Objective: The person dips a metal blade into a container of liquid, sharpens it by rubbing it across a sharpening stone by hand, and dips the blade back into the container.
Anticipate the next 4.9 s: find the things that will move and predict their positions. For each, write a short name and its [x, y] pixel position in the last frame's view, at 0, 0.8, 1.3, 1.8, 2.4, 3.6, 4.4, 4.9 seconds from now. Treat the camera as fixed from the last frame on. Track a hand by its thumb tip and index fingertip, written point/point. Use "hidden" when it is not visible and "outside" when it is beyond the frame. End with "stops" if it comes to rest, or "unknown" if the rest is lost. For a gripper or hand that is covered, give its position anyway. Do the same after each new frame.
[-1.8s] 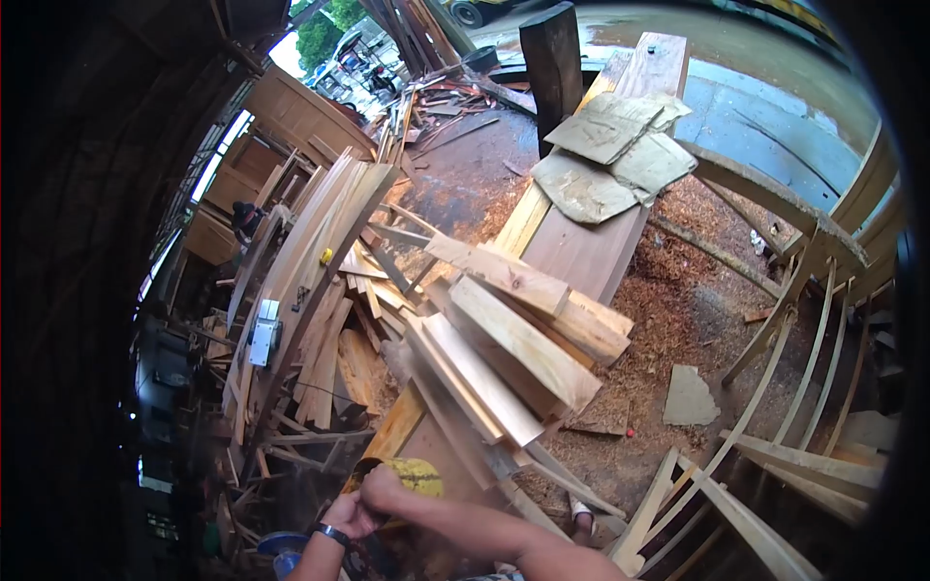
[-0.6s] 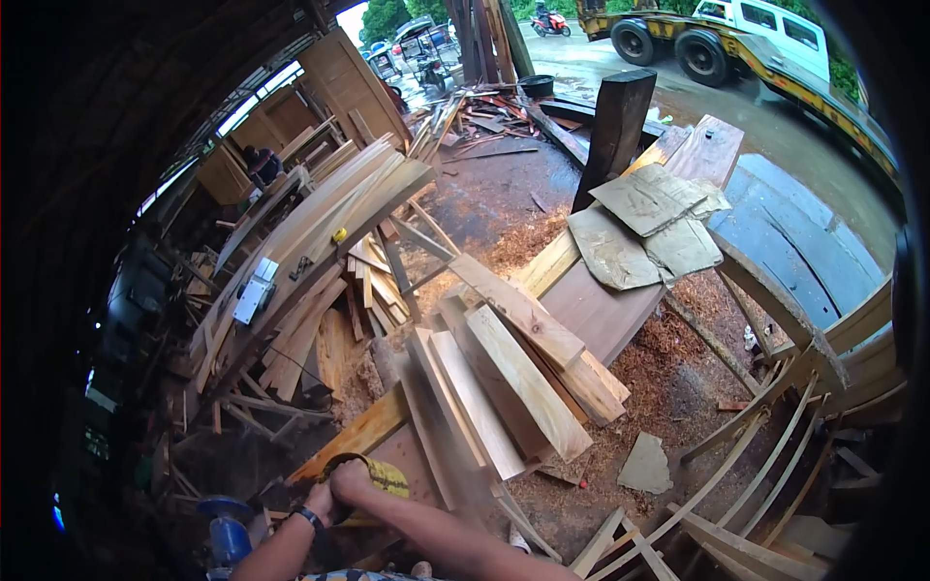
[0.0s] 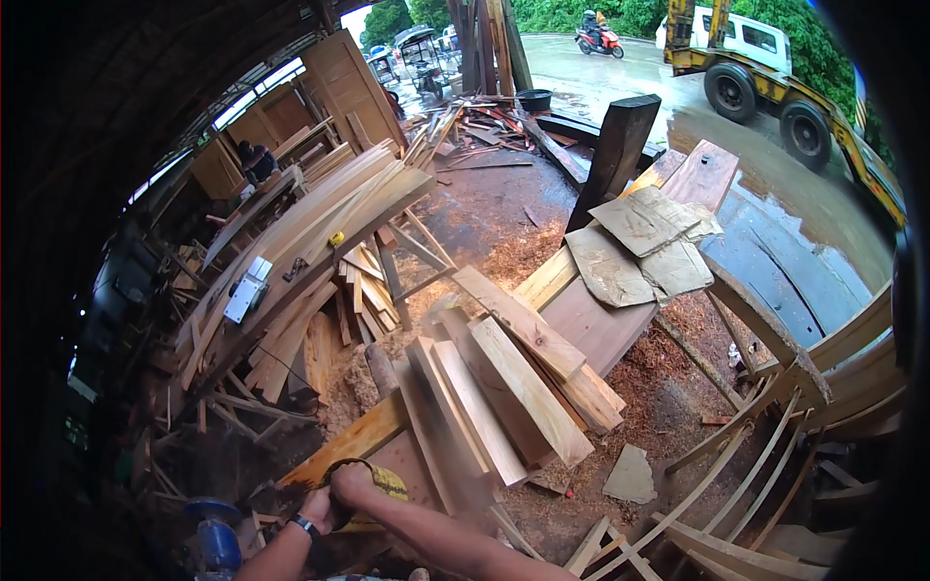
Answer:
left hand: [336, 480]/[353, 479] [339, 486]/[341, 477] [334, 480]/[335, 476] [335, 469]/[342, 469] [341, 475]/[344, 468] [331, 474]/[338, 473] [332, 473]/[337, 474] [324, 476]/[332, 478]
right hand: [339, 484]/[343, 480] [346, 485]/[348, 479] [339, 493]/[334, 472] [337, 492]/[339, 468] [337, 480]/[345, 456] [339, 473]/[351, 454] [339, 472]/[352, 453] [343, 468]/[357, 449]

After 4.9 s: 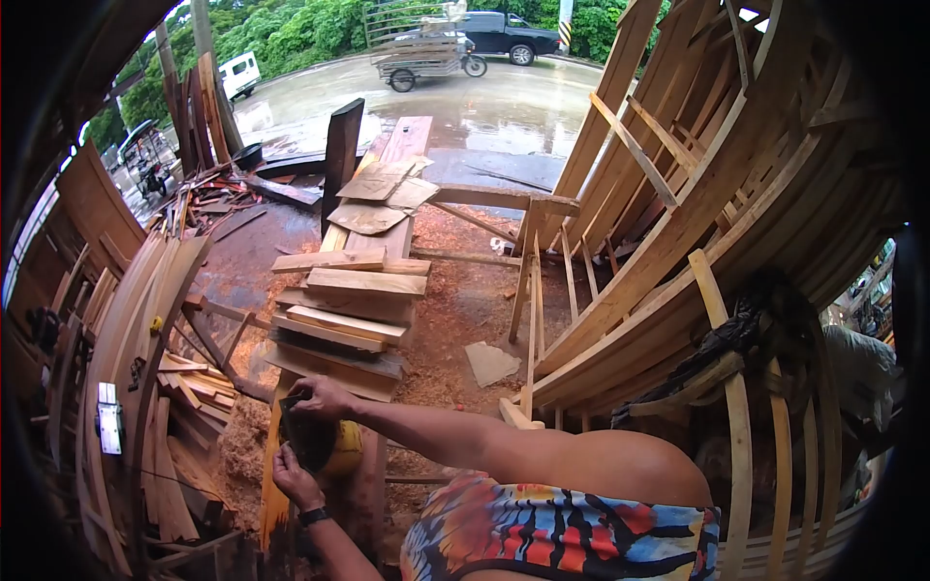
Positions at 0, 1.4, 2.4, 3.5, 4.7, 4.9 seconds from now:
left hand: [285, 445]/[292, 445] [278, 446]/[282, 441] [280, 436]/[290, 429] stops
right hand: [293, 410]/[291, 394] [297, 422]/[295, 410] [299, 436]/[303, 426] [298, 442]/[282, 424] stops

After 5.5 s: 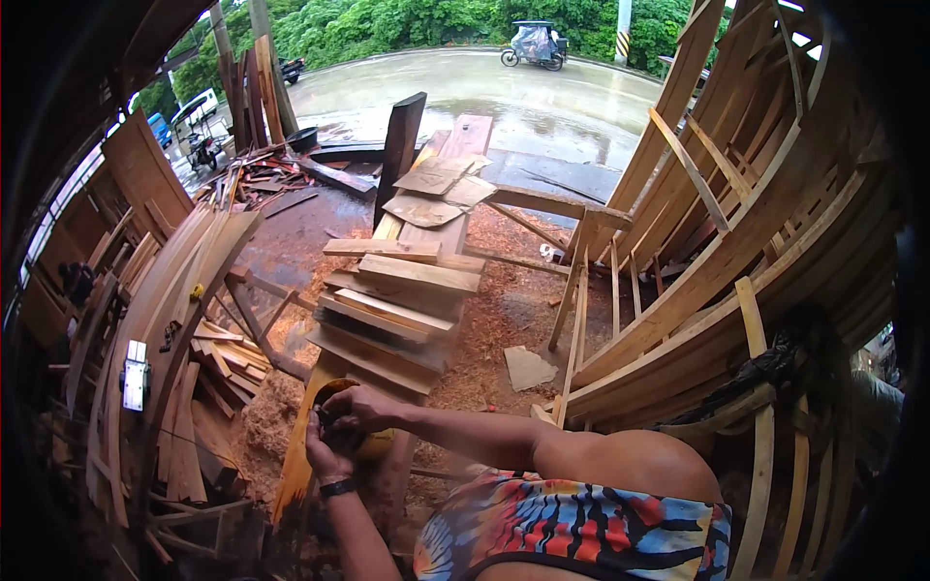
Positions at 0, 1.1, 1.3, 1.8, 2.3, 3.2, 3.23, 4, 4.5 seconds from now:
left hand: [309, 415]/[325, 405] [300, 426]/[310, 412] [295, 430]/[306, 413] [294, 433]/[303, 415] [290, 436]/[301, 417] [305, 429]/[312, 414] [304, 429]/[312, 414] [305, 428]/[316, 413] [314, 424]/[314, 410]

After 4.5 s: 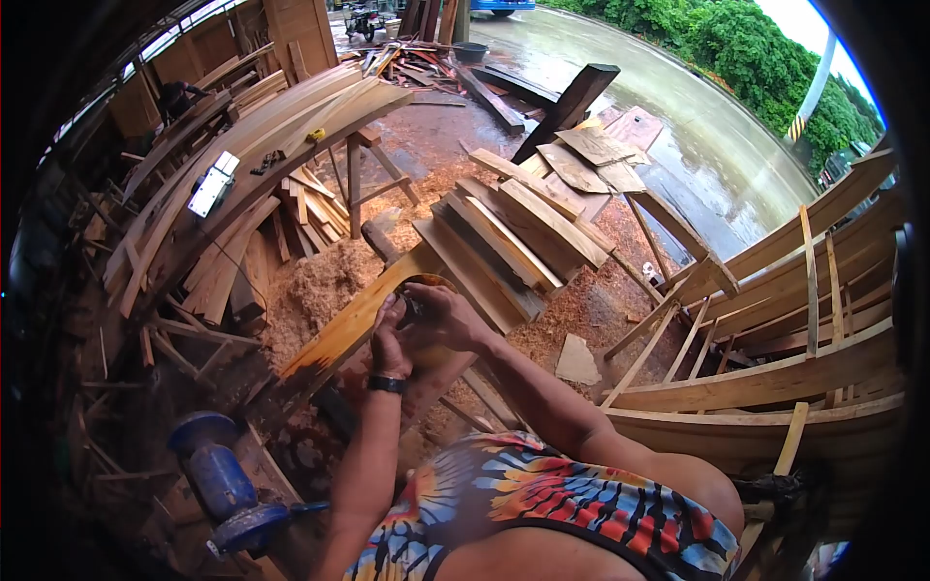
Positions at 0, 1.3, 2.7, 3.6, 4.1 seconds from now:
left hand: [391, 305]/[396, 292] [390, 301]/[399, 290] [405, 303]/[396, 292] [394, 292]/[395, 293] [318, 375]/[320, 372]
right hand: [418, 332]/[411, 285] [413, 335]/[410, 283] [419, 327]/[411, 291] [417, 311]/[411, 298] [428, 324]/[430, 321]

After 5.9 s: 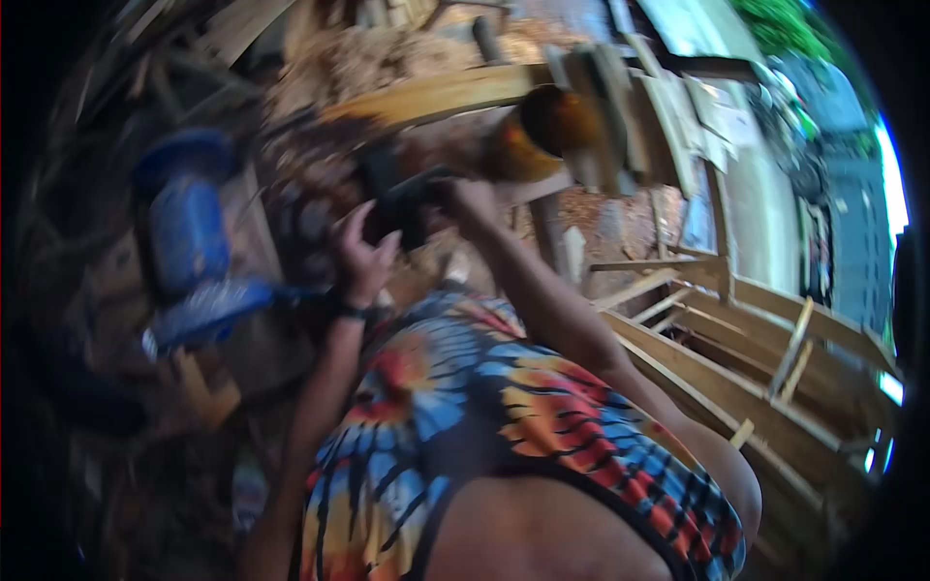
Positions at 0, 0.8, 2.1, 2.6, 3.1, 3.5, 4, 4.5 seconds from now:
flat metal blade: [411, 193] [412, 207] [372, 189] [375, 211] [381, 214] [379, 215] [378, 215] [368, 188]
left hand: [394, 233]/[372, 203] [409, 221]/[388, 203] [385, 196]/[345, 180] [388, 221]/[348, 206] [395, 221]/[352, 207] [392, 225]/[351, 212] [392, 221]/[347, 210] [380, 197]/[339, 185]
right hand: [435, 187]/[431, 185] [443, 214]/[447, 189] [388, 205]/[395, 183] [393, 229]/[400, 206] [398, 230]/[403, 203] [394, 228]/[399, 208] [396, 229]/[398, 203] [385, 202]/[392, 180]

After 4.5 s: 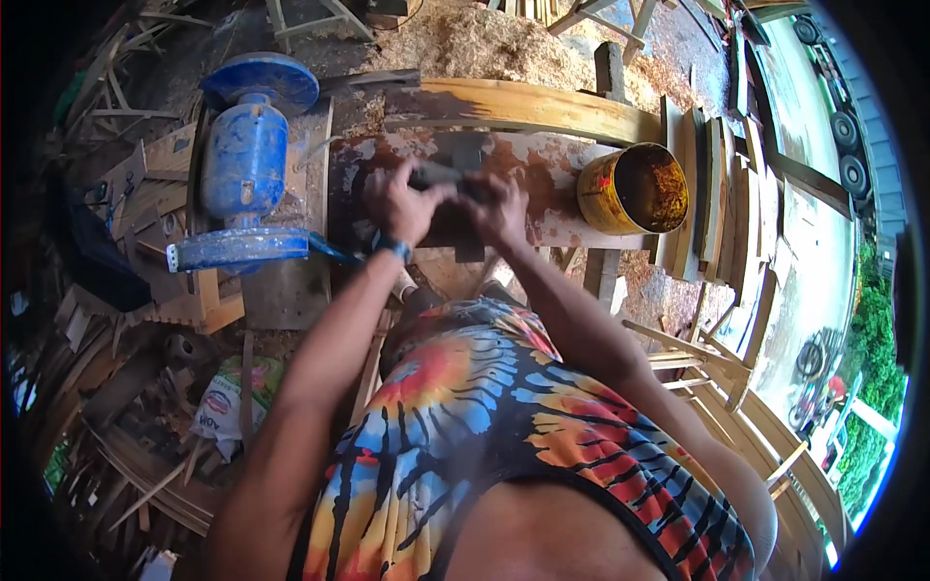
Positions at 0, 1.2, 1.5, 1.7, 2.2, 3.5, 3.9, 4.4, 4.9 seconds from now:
flat metal blade: [445, 176] [457, 211] [461, 202] [457, 173] [466, 154] [486, 155] [492, 157] [492, 152] [476, 174]
left hand: [452, 189]/[416, 161] [472, 225]/[435, 198] [465, 214]/[433, 192] [465, 186]/[433, 161] [474, 164]/[442, 143] [472, 163]/[463, 154] [475, 173]/[467, 162] [478, 168]/[469, 156] [460, 182]/[452, 169]
right hand: [456, 196]/[471, 176] [469, 233]/[479, 208] [473, 222]/[486, 198] [473, 194]/[486, 171] [477, 179]/[489, 158] [488, 172]/[510, 145] [486, 176]/[508, 151] [490, 167]/[515, 138] [488, 194]/[504, 168]

